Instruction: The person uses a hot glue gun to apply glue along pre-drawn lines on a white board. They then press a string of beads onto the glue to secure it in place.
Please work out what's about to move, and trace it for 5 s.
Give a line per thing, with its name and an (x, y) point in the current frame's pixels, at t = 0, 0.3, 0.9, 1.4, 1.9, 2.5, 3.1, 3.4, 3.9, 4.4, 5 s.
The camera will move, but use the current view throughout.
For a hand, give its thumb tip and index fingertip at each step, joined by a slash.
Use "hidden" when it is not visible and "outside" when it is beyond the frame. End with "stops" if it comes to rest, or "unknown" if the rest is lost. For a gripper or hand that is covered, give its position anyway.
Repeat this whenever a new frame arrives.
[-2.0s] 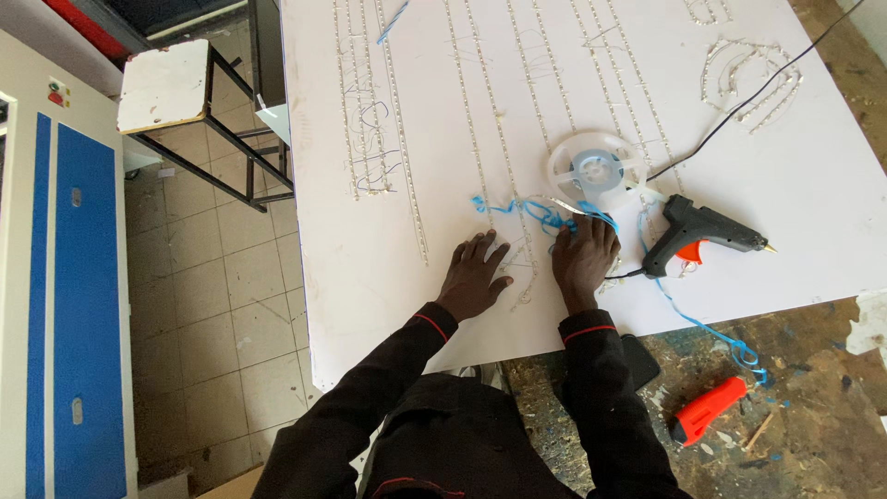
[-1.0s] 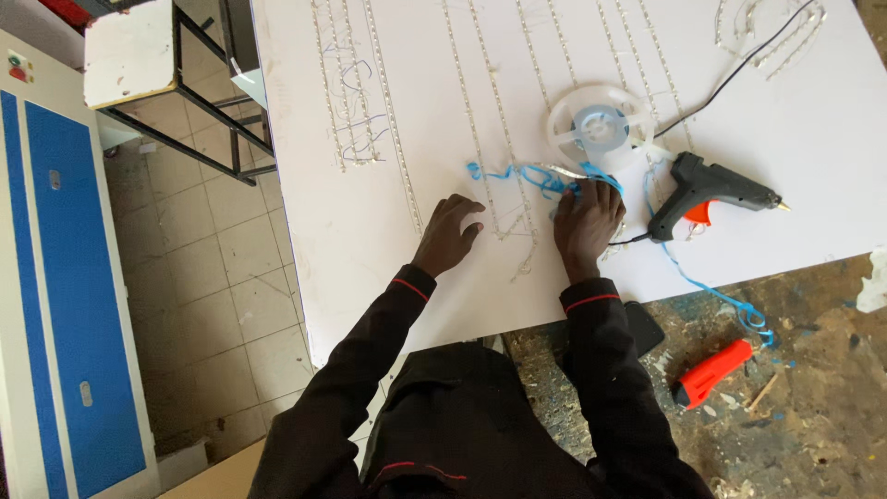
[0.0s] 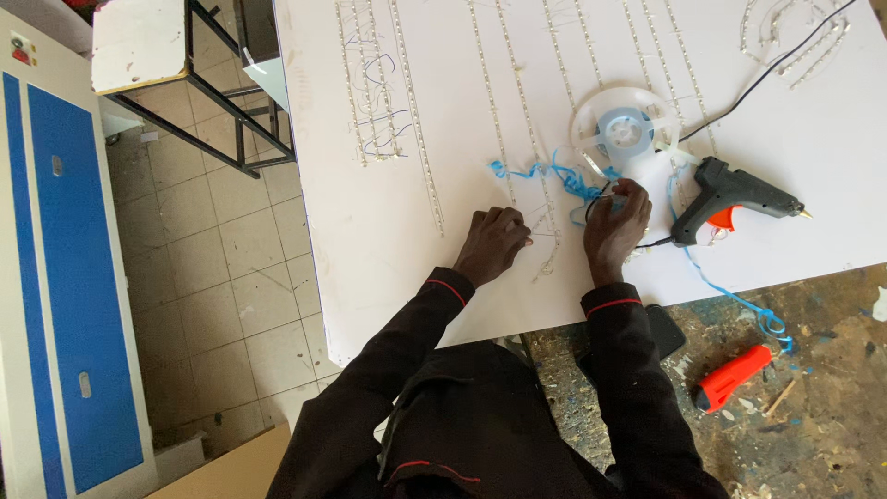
left hand: (528, 239)/(527, 236) (529, 235)/(523, 239) (529, 239)/(524, 240) (528, 241)/(525, 240) (526, 239)/(524, 238) (526, 239)/(528, 233) (529, 238)/(531, 228) (529, 239)/(531, 228) (529, 239)/(532, 227) (530, 239)/(533, 225) (507, 229)/(511, 215)

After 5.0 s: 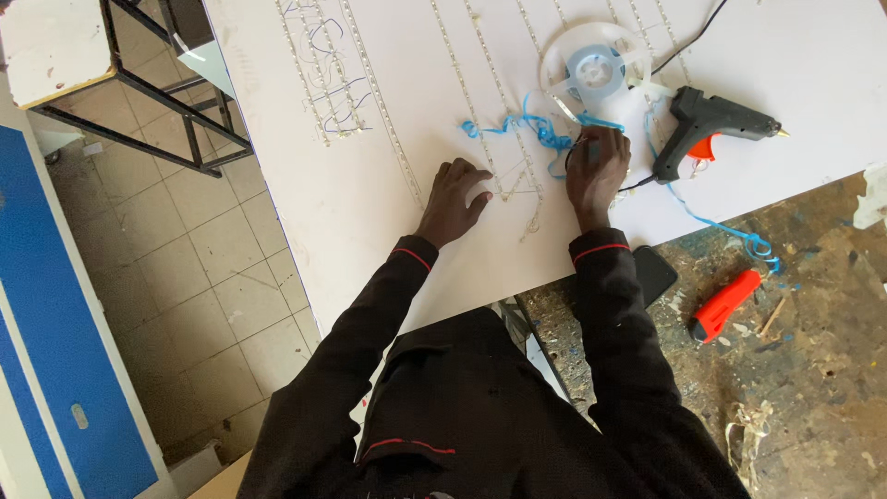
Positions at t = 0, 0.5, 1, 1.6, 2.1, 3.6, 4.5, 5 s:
right hand: (586, 143)/(583, 136) (531, 178)/(525, 171) (529, 173)/(525, 173) (528, 169)/(524, 171) (527, 180)/(526, 172) (524, 179)/(528, 180) (522, 176)/(527, 178) (526, 171)/(527, 172)

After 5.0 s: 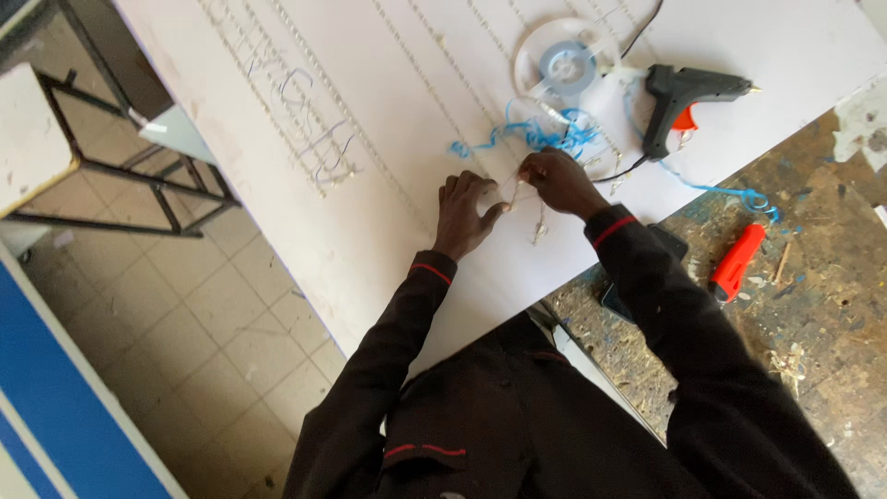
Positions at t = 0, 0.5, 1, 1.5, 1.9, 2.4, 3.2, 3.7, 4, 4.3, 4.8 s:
black hot glue gun: (689, 87) (691, 83) (715, 135) (725, 191) (655, 192) (596, 192) (598, 195) stops
white plastic reel: (565, 67) (565, 67) (571, 135) (600, 90) hidden hidden hidden hidden hidden hidden hidden
tangled blue backing tape: (541, 136) (541, 136) (506, 117) (563, 103) (540, 58) (521, 92) stops
left hand: (507, 206)/(495, 188) (510, 179)/(522, 181) (525, 163)/(515, 152) (575, 96)/(592, 69) (542, 63)/(559, 32) (507, 179)/(512, 176) (505, 179)/(514, 183) (503, 179)/(515, 185) (508, 181)/(514, 187) (497, 174)/(513, 184) (511, 191)/(510, 190)
right hand: (523, 171)/(523, 172) (654, 115)/(728, 77) (709, 181)/(717, 137) (699, 225)/(700, 199) (649, 215)/(634, 196) (598, 211)/(588, 198) (594, 214)/(583, 211) (591, 218)/(581, 220) (594, 218)/(582, 222) (599, 215)/(587, 211) (592, 220)/(587, 204)

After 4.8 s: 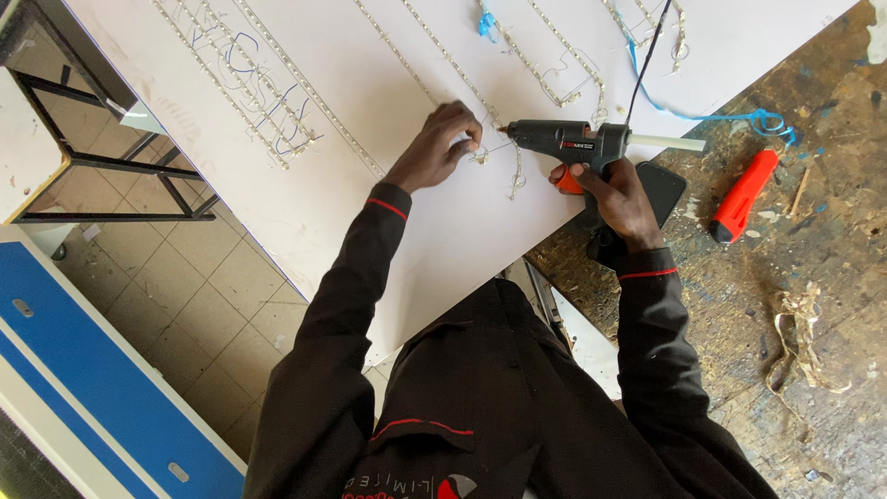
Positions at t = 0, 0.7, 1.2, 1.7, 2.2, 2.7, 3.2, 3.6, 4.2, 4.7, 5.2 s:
black hot glue gun: (572, 141) (565, 156) (567, 158) (561, 154) (566, 148) (566, 138) (548, 125) (546, 117) (538, 104) stops
bead-like white LED strip: (399, 55) (416, 74) (413, 73) (414, 77) (420, 83) (425, 94) (432, 104) stops
left hand: (480, 144)/(479, 143) (486, 144)/(484, 144) (467, 134)/(482, 138) (476, 139)/(492, 86) (474, 130)/(482, 97) (464, 174)/(463, 153) (489, 192)/(490, 187) (482, 192)/(487, 190) (479, 192)/(482, 189) (472, 189)/(473, 188) (469, 186)/(466, 186)
right hand: (568, 168)/(564, 150) (568, 170)/(557, 185) (570, 173)/(560, 184) (567, 168)/(562, 178) (572, 164)/(561, 160) (576, 152)/(567, 139) (557, 126)/(540, 126) (555, 121)/(544, 128) (547, 111)/(537, 122) (544, 111)/(533, 113) (541, 107)/(525, 106)

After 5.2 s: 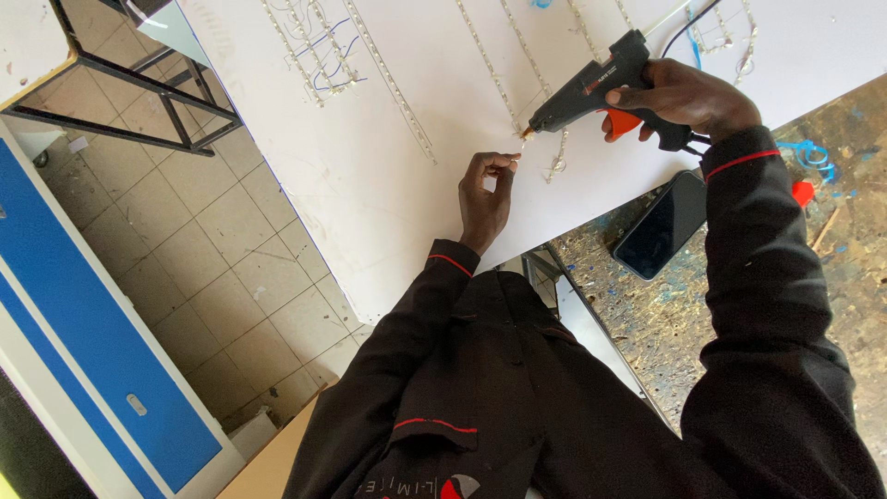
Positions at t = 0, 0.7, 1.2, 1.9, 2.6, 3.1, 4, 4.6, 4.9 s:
black hot glue gun: (600, 87) (621, 76) (579, 73) (576, 90) (558, 104) (539, 126) (576, 93) (573, 84) (576, 76)
left hand: (510, 165)/(508, 165) (496, 151)/(480, 150) (485, 160)/(481, 163) (467, 161)/(458, 160) (444, 146)/(433, 150) (440, 138)/(428, 146) (459, 110)/(445, 108) (497, 177)/(492, 174) (487, 175)/(482, 174)
right hand: (608, 97)/(588, 94) (636, 89)/(613, 82) (590, 81)/(573, 70) (571, 106)/(573, 103) (552, 131)/(561, 135) (530, 156)/(555, 143) (565, 110)/(568, 107) (574, 104)/(573, 102) (577, 94)/(574, 89)

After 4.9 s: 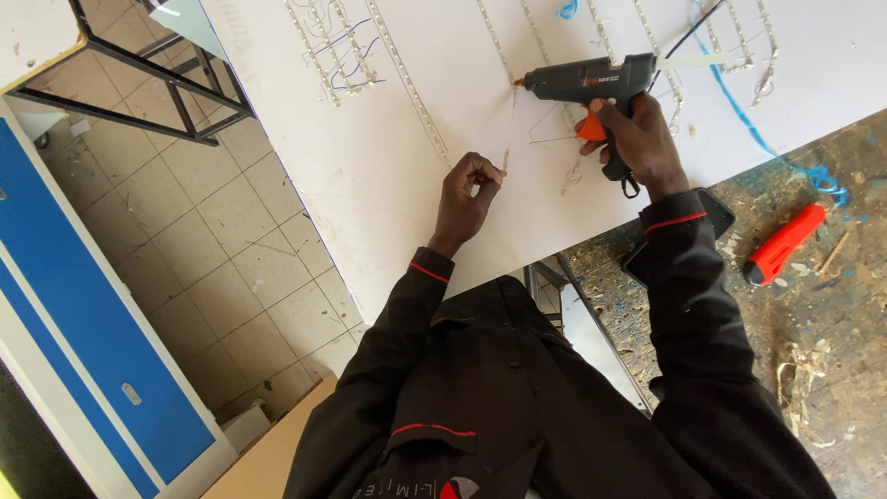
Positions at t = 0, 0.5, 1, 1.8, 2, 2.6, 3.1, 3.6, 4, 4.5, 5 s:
black hot glue gun: (593, 83) (592, 87) (594, 91) (545, 15) (532, 22) (523, 27) (539, 32) (527, 21) outside outside outside
bead-like white LED strip: (513, 86) (509, 86) (507, 81) (440, 4) (428, 5) (425, 17) outside outside outside outside outside
left hand: (498, 179)/(493, 177) (465, 156)/(457, 155) (448, 125)/(436, 133) (370, 110)/(353, 121) (373, 137)/(359, 143) (372, 159)/(359, 160) (296, 54)/(272, 62) (130, 32)/(129, 22) outside outside outside
right hand: (594, 102)/(590, 96) (589, 109)/(589, 111) (591, 113)/(591, 118) (540, 24)/(525, 46) (523, 28)/(524, 49) (512, 42)/(518, 57) (529, 43)/(530, 61) (524, 39)/(525, 53) outside outside outside

